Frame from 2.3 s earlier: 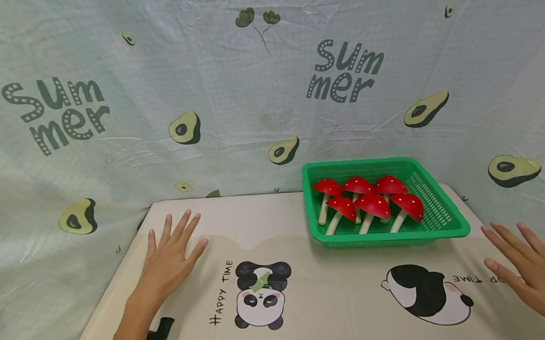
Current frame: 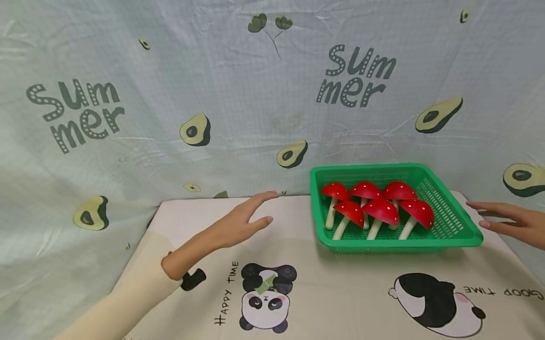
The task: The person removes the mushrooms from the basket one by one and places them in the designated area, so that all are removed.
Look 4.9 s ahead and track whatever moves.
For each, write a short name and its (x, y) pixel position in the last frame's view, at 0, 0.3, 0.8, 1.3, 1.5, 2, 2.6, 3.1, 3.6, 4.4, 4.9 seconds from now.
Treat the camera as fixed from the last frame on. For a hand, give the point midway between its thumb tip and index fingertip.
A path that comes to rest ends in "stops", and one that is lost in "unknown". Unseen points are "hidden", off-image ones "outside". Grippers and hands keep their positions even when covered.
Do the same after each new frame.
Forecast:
left hand: (272, 206) (284, 205) (308, 196) (321, 196) (325, 194) (331, 192) (333, 184) (344, 186) (348, 190) (352, 209) (355, 208)
right hand: (467, 212) (463, 213) (456, 212) (451, 211) (451, 210) (452, 211) (449, 209) stops

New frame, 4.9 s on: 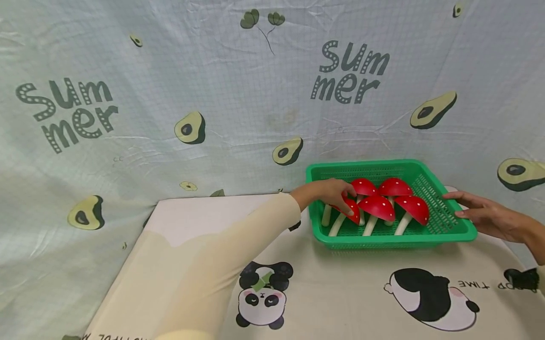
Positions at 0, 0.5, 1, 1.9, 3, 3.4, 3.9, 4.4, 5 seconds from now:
red-capped toy mushroom with white stem: (345, 212) (344, 213) (344, 213) (347, 211) (336, 193) (331, 191) (321, 191) (311, 196) (299, 200)
left hand: (351, 205) (352, 209) (354, 209) (356, 211) (345, 186) (339, 182) (329, 182) (314, 185) (302, 189)

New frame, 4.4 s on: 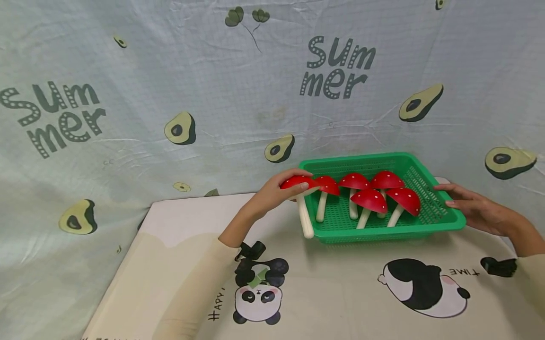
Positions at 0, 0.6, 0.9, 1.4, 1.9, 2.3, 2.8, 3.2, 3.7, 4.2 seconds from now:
red-capped toy mushroom with white stem: (300, 192) (288, 197) (282, 199) (266, 204) (253, 210) (247, 210) (238, 209) (236, 208) (234, 207) (231, 205)
left hand: (305, 182) (293, 186) (287, 188) (272, 195) (258, 203) (251, 204) (242, 202) (240, 201) (239, 200) (236, 200)

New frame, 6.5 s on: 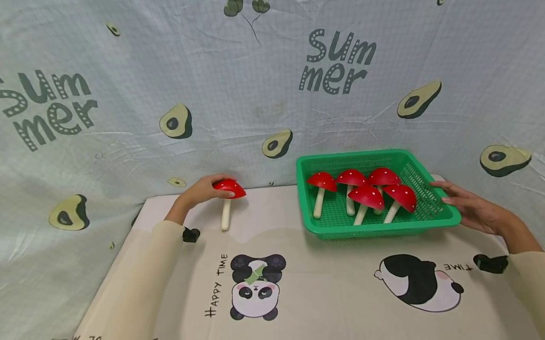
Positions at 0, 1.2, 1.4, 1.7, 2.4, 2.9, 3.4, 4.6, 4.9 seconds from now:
left hand: (231, 187) (233, 191) (231, 186) (227, 181) (244, 177) (252, 181) (262, 182) (287, 183) (292, 183)

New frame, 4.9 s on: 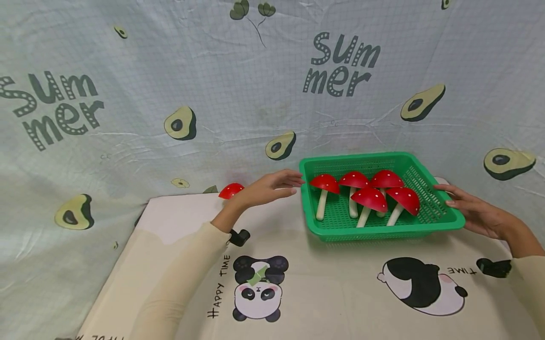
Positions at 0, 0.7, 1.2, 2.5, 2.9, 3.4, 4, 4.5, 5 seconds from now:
left hand: (296, 184) (320, 179) (336, 179) (349, 172) (351, 172) (359, 176) (373, 190) (369, 201) (365, 206)

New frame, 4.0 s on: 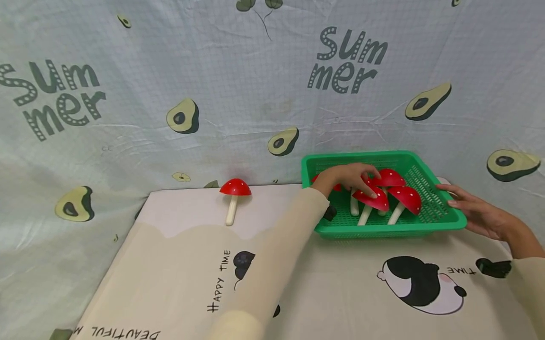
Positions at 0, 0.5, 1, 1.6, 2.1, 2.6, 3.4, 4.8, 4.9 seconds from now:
red-capped toy mushroom with white stem: (370, 201) (370, 202) (367, 208) (359, 215) (358, 209) (359, 203) (363, 180) (349, 169) (347, 169)
left hand: (375, 189) (371, 199) (367, 204) (368, 216) (367, 212) (368, 207) (373, 180) (358, 160) (357, 161)

